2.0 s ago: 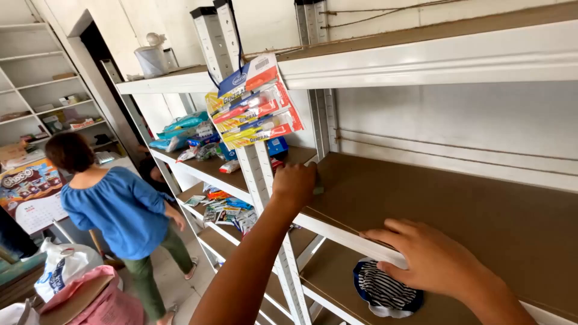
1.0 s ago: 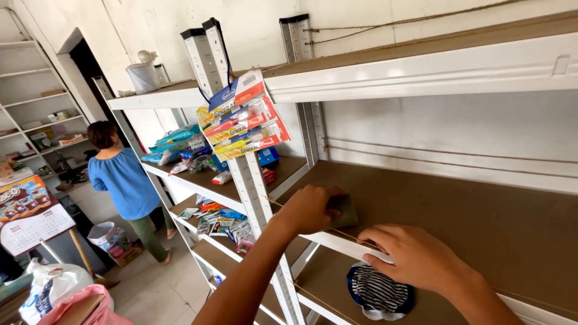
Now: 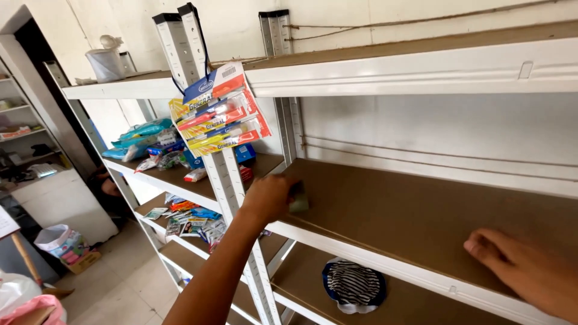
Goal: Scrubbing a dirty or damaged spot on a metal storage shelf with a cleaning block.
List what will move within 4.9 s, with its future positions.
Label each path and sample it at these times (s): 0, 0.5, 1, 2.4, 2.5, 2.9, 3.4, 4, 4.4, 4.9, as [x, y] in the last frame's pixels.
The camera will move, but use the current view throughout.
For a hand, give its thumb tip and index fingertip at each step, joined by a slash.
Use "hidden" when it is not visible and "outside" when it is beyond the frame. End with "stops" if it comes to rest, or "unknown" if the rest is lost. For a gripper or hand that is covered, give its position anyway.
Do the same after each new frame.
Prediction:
green cleaning block: [297, 198] [305, 193] [334, 220] [293, 167] [283, 167] [305, 183] [315, 198] [342, 226] [358, 241] [307, 163]
left hand: [286, 199]/[292, 187] [293, 197]/[304, 174] [316, 223]/[334, 204] [290, 174]/[292, 157] [278, 173]/[278, 158] [297, 184]/[304, 170] [308, 201]/[314, 184] [328, 228]/[348, 210] [349, 260]/[343, 234] [235, 188]/[214, 168]
right hand: [471, 244]/[475, 248] [465, 263]/[478, 253] [459, 260]/[470, 249] [463, 267]/[468, 249] [462, 267]/[467, 249] [461, 266]/[465, 250] [459, 264]/[468, 249] [455, 263]/[460, 251] [363, 269]/[357, 211] [320, 180]/[314, 145]

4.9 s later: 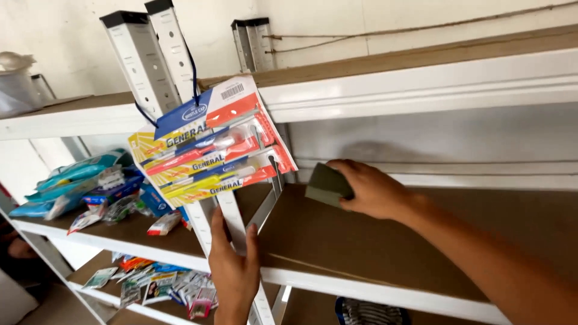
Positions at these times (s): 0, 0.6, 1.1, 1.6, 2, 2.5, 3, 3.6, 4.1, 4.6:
green cleaning block: [327, 185] hidden hidden [287, 192] [289, 226] [281, 225] [302, 212] [320, 207] [311, 176] [311, 181]
left hand: [254, 230]/[221, 209] [255, 237]/[231, 218] [257, 232]/[235, 214] [257, 228]/[237, 212] stops
right hand: [345, 203]/[332, 164] [308, 182]/[301, 176] [310, 188]/[300, 180] [305, 200]/[289, 182] [295, 230]/[284, 210] [293, 237]/[277, 218] [320, 223]/[298, 193] [332, 213]/[316, 187] [326, 183]/[317, 167] [328, 188]/[316, 171]

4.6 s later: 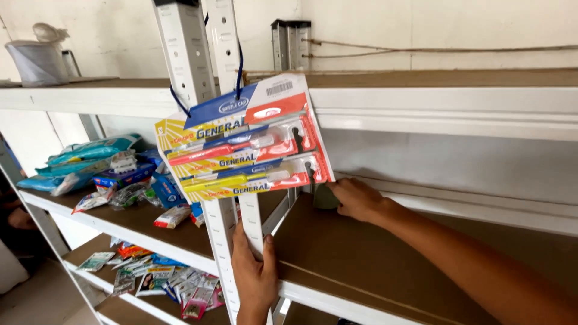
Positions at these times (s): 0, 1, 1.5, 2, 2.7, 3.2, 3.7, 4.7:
green cleaning block: [326, 197] [326, 285] [322, 273] [318, 193] [287, 217] [293, 263] [355, 210] [332, 204]
right hand: [344, 207]/[332, 188] [338, 289]/[324, 259] [337, 283]/[318, 251] [336, 203]/[325, 182] [305, 224]/[284, 207] [306, 272]/[284, 254] [373, 220]/[353, 195] [353, 210]/[344, 202]

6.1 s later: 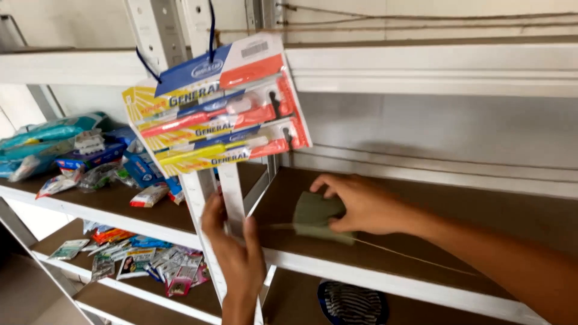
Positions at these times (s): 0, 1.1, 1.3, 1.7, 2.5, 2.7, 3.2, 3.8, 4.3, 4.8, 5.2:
green cleaning block: [321, 218] [358, 172] [358, 181] [363, 193] [359, 249] [356, 198] [340, 271] [365, 186] [372, 196] [380, 246] [355, 259]
left hand: [249, 220]/[217, 198] [341, 183]/[345, 161] [340, 184]/[347, 166] [342, 196]/[351, 190] [337, 253]/[347, 237] [337, 206]/[347, 183] [329, 273]/[336, 259] [346, 184]/[358, 179] [351, 198]/[362, 192] [355, 246]/[369, 239] [340, 262]/[354, 241]
right hand: [337, 227]/[318, 191] outside outside/[484, 318] [534, 318]/[538, 265] [544, 270]/[548, 246] [536, 274]/[538, 252] [537, 276]/[538, 257] [542, 273]/[542, 260] [542, 272]/[542, 260] [538, 271]/[539, 257] [535, 272]/[538, 257]

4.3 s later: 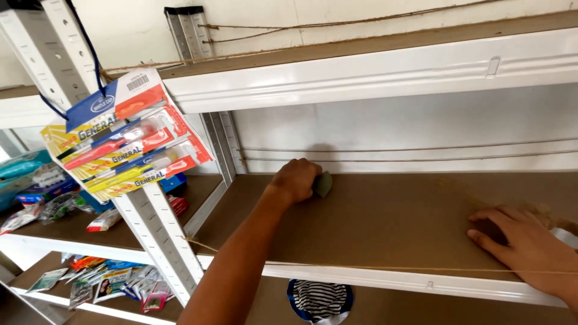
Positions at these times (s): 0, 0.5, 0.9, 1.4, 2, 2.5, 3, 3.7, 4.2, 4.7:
green cleaning block: [322, 184] [320, 231] [294, 246] [330, 242] [375, 237] [336, 170] [337, 178] [344, 247] [329, 171] [323, 206]
left hand: [303, 188]/[313, 182] [297, 234]/[311, 226] [279, 251]/[293, 230] [241, 221]/[232, 221] [368, 242]/[368, 220] [320, 167]/[327, 158] [320, 185]/[328, 174] [316, 245]/[332, 240] [312, 171]/[317, 160] [300, 208]/[312, 205]

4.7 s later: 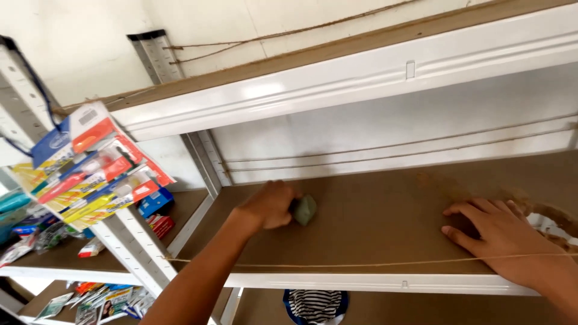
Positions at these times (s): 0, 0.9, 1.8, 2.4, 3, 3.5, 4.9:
green cleaning block: [304, 209] [315, 168] [342, 202] [327, 277] [345, 175] [354, 172] [364, 199]
left hand: [281, 214]/[294, 210] [303, 176]/[304, 161] [321, 206]/[331, 201] [324, 275]/[314, 270] [327, 189]/[335, 166] [337, 179]/[341, 174] [349, 210]/[355, 192]

